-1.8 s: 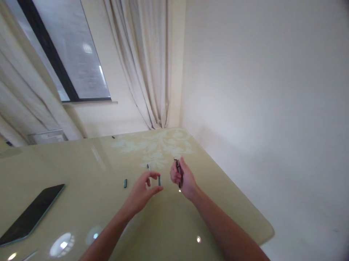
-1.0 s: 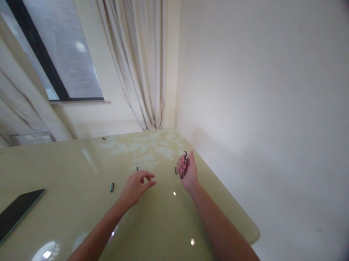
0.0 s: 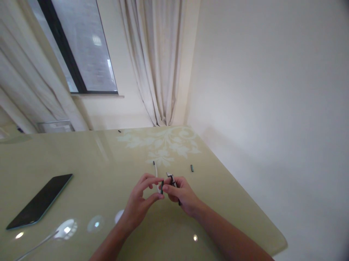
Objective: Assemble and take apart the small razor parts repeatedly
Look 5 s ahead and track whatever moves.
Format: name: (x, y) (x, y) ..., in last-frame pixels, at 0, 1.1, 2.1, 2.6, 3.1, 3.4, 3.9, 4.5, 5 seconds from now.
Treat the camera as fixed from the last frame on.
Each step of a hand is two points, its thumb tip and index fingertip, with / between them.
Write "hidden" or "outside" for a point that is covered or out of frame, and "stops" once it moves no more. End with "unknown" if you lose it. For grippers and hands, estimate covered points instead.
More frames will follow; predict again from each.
black and silver razor handle: (175, 187) (177, 193) (174, 189) (174, 190) (174, 190) (174, 190) (173, 191) (173, 187) (196, 160)
green and black razor cartridge: (162, 187) (161, 190) (158, 186) (159, 188) (159, 188) (159, 188) (158, 189) (158, 184) (188, 154)
left hand: (164, 193)/(163, 181) (158, 186)/(163, 193) (160, 192)/(160, 179) (161, 195)/(161, 181) (161, 194)/(161, 180) (161, 194)/(161, 181) (160, 193)/(161, 181) (159, 189)/(159, 179) (149, 180)/(151, 179)
right hand: (162, 187)/(162, 189) (162, 195)/(161, 191) (166, 191)/(163, 192) (166, 192)/(162, 192) (166, 191)/(162, 194) (166, 191)/(162, 193) (164, 191)/(163, 197) (163, 187)/(166, 194) (190, 158)/(190, 166)

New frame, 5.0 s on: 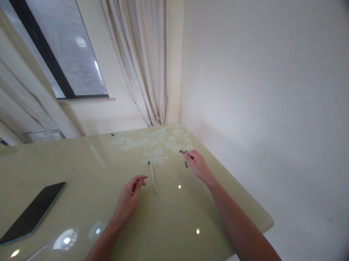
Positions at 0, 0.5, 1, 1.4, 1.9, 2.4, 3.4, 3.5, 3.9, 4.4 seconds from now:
black and silver razor handle: (189, 156) (196, 164) stops
green and black razor cartridge: (187, 164) (187, 164) (187, 164) (178, 167) (158, 182) (162, 188) (144, 176) (148, 180) stops
green and black razor cartridge: (181, 152) (191, 155) stops
white toothbrush with dark bristles: (153, 176) (153, 173) (199, 155) (189, 153) (166, 173) (163, 176) (157, 181) (159, 178) stops
left hand: (145, 180)/(147, 179) (155, 178)/(153, 188) (184, 163)/(183, 163) (178, 169)/(177, 165) (160, 187)/(156, 178) (164, 191)/(163, 180) (149, 181)/(146, 171) (150, 182)/(148, 173) (150, 184)/(150, 175) (151, 187)/(150, 178)
right hand: (184, 155)/(184, 162) (190, 156)/(195, 162) (195, 145)/(192, 154) (182, 156)/(181, 161) (159, 182)/(161, 186) (161, 188)/(163, 188) (160, 183)/(152, 177) (159, 182)/(152, 179) (161, 183)/(154, 187) (161, 182)/(155, 188)

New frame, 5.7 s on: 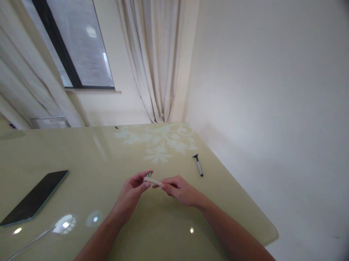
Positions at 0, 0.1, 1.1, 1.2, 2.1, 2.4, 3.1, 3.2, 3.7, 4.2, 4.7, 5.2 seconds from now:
green and black razor cartridge: (149, 175) (149, 178) (150, 178) (148, 176) (150, 177) (146, 175) (188, 161) (188, 161) (187, 164) (192, 169) (191, 167) (190, 165)
white toothbrush with dark bristles: (160, 184) (164, 177) (164, 177) (162, 178) (163, 177) (170, 169) (208, 158) (208, 157) (208, 159) (211, 162) (214, 167) (214, 167)
left hand: (151, 182)/(151, 173) (152, 184)/(152, 174) (152, 183)/(152, 175) (151, 181)/(151, 174) (152, 182)/(152, 174) (149, 180)/(150, 171) (191, 166)/(188, 159) (191, 165)/(188, 158) (190, 167)/(186, 160) (189, 168)/(185, 164) (188, 164)/(186, 163) (191, 168)/(188, 164)
right hand: (161, 183)/(154, 186) (163, 180)/(156, 183) (163, 178)/(159, 183) (162, 179)/(158, 185) (161, 179)/(157, 182) (170, 169)/(162, 173) (207, 157)/(206, 159) (208, 157)/(207, 159) (210, 158)/(208, 160) (201, 155)/(202, 154) (198, 159)/(197, 160) (198, 160)/(198, 159)

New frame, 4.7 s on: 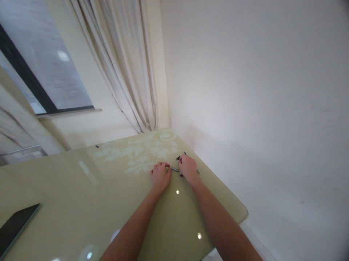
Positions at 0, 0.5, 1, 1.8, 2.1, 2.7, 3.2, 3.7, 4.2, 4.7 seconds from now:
black and silver razor handle: (181, 167) (181, 165) (179, 163) (127, 185) (128, 184) (127, 185) (125, 184) (142, 191) (137, 193) (147, 188)
green and black razor cartridge: (174, 170) (173, 168) (119, 186) (110, 189) (110, 188) (107, 190) stops
green and black razor cartridge: (178, 157) (178, 157) (174, 159) (124, 174) (125, 174) (123, 173) (120, 173) (125, 182) (123, 189) (122, 189)
white toothbrush with dark bristles: (195, 167) (195, 167) (195, 167) (195, 167) (195, 167) (158, 168) (141, 183) (137, 180) stops
left hand: (171, 168)/(170, 167) (174, 171)/(172, 167) (118, 190)/(119, 184) (109, 192)/(112, 186) (109, 193)/(112, 185) (128, 190)/(124, 199) (125, 190)/(122, 199) (129, 191)/(128, 192) (126, 193)/(129, 184) (127, 193)/(127, 185)
right hand: (180, 160)/(180, 161) (180, 161)/(181, 161) (178, 162)/(178, 161) (124, 180)/(127, 177) (159, 164)/(159, 162) (161, 169)/(159, 167) (141, 179)/(143, 176) (134, 185)/(134, 191) (131, 187)/(132, 201) (141, 174)/(142, 192)

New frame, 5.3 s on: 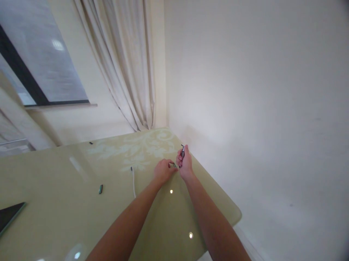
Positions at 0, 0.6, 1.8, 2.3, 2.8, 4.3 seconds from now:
black and silver razor handle: (183, 154) (166, 163) (141, 204) (139, 185) (138, 189) (137, 190)
green and black razor cartridge: (101, 189) (101, 189) hidden (123, 190) stops
left hand: (176, 168)/(173, 164) (106, 192)/(104, 185) (130, 195)/(138, 191) (124, 197)/(127, 184) stops
right hand: (186, 143)/(180, 155) (167, 149)/(162, 162) (131, 200)/(126, 199) (132, 191)/(132, 190) (130, 190)/(131, 197) (131, 188)/(132, 199)

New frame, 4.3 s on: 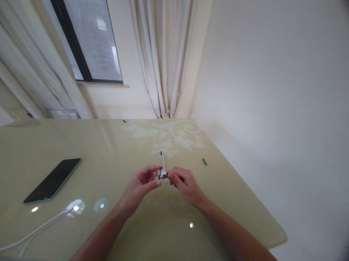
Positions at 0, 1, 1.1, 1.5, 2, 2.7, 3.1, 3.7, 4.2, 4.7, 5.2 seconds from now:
black and silver razor handle: (172, 176) (175, 171) (173, 174) (199, 153) (209, 157) hidden hidden (214, 163) stops
green and black razor cartridge: (159, 175) (166, 168) (163, 173) (190, 149) (204, 152) hidden hidden (207, 152) stops
green and black razor cartridge: (205, 162) (205, 162) (205, 162) (205, 162) (205, 162) (204, 161) (195, 165) (170, 176) (169, 182) (159, 170) (158, 169)
white toothbrush with dark bristles: (164, 165) (164, 165) (164, 165) (164, 165) (163, 163) (213, 152) (210, 156) (176, 167) (174, 171) (170, 165) (171, 166)
left hand: (162, 181)/(161, 168) (162, 175)/(160, 163) (164, 177)/(162, 167) (164, 178)/(160, 177) (164, 169)/(161, 177) (203, 163)/(201, 160) (196, 168)/(193, 163) (171, 181)/(165, 173) (172, 185)/(170, 175) (160, 172)/(161, 165) (160, 172)/(162, 166)
right hand: (169, 173)/(166, 184) (174, 164)/(168, 174) (170, 170)/(167, 179) (193, 153)/(192, 155) (206, 156)/(207, 158) (215, 141)/(209, 151) (211, 142)/(203, 149) (168, 172)/(170, 176) (165, 180)/(169, 184) (173, 169)/(167, 160) (174, 170)/(168, 159)

